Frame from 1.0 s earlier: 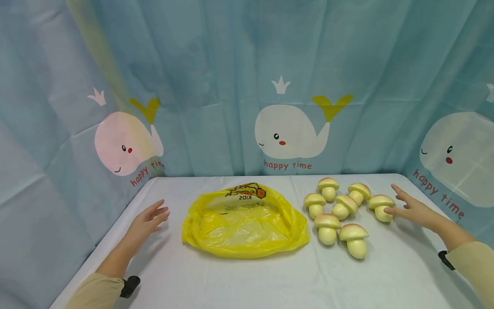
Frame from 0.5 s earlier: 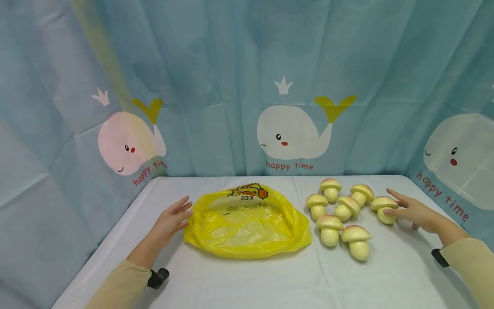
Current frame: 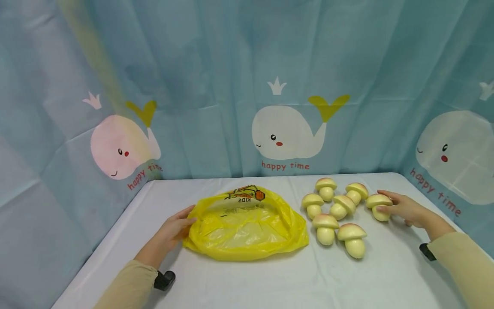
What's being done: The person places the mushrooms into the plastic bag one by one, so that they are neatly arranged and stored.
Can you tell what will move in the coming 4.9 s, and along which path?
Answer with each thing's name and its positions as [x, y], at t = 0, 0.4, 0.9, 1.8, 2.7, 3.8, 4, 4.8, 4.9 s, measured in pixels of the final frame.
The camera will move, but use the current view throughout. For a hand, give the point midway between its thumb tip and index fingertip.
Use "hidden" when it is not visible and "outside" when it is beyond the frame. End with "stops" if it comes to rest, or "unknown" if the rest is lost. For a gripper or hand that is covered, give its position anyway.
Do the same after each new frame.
cream toy mushroom: [379, 206] [382, 206] [384, 203] [377, 192] [353, 183] [331, 183] [328, 183] [308, 184] [306, 184]
right hand: [377, 200] [381, 198] [385, 196] [377, 188] [352, 178] [330, 176] [327, 176] [308, 177] [305, 178]

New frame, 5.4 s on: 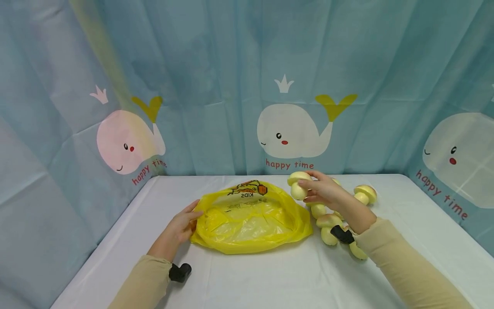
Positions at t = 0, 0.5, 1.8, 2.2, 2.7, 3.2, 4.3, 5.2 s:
cream toy mushroom: [299, 185] [287, 187] [241, 198] [232, 206] [223, 206] stops
right hand: [297, 178] [284, 180] [236, 195] [226, 202] [219, 202] [216, 209] [218, 211] [251, 190]

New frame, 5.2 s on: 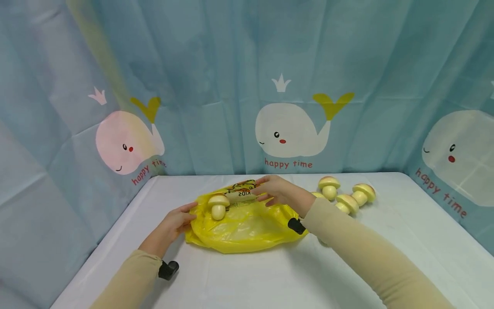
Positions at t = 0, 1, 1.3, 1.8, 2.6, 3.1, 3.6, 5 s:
right hand: [248, 189] [304, 184] [313, 188] [330, 192] [343, 205] [347, 216] [347, 222] [352, 225]

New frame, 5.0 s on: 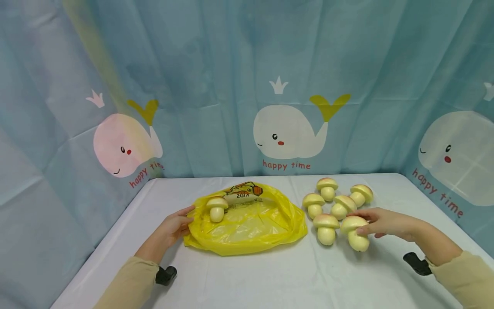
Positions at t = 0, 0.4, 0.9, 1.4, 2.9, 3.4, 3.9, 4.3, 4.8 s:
cream toy mushroom: [356, 233] [349, 222] [348, 215] [341, 210] [318, 196] [305, 195] [292, 195] [281, 194] [265, 195]
right hand: [350, 225] [346, 213] [344, 205] [338, 203] [313, 194] [299, 195] [287, 193] [275, 198] [261, 199]

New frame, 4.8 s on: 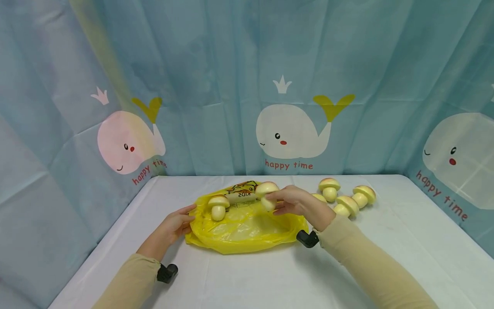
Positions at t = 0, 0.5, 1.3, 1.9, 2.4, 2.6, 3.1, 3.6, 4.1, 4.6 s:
cream toy mushroom: [267, 195] [256, 198] [244, 202] stops
right hand: [262, 198] [252, 200] [240, 206] [238, 207] [237, 208] [238, 206] [239, 207] [250, 201] [268, 194] [291, 193]

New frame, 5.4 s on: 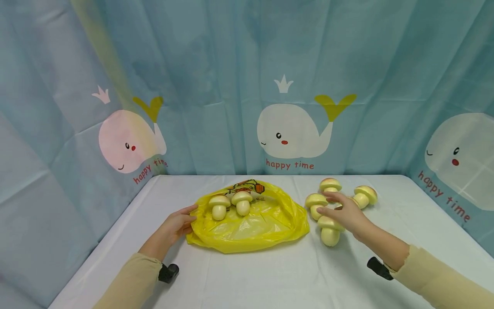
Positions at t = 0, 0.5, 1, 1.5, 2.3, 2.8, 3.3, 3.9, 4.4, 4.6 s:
cream toy mushroom: [330, 230] [330, 230] [330, 230] [329, 230] [334, 228] [330, 219] [322, 212] [312, 202] [295, 196] [290, 195]
right hand: [317, 202] [323, 212] [325, 218] [324, 220] [327, 221] [325, 213] [318, 209] [306, 201] [291, 199] [285, 199]

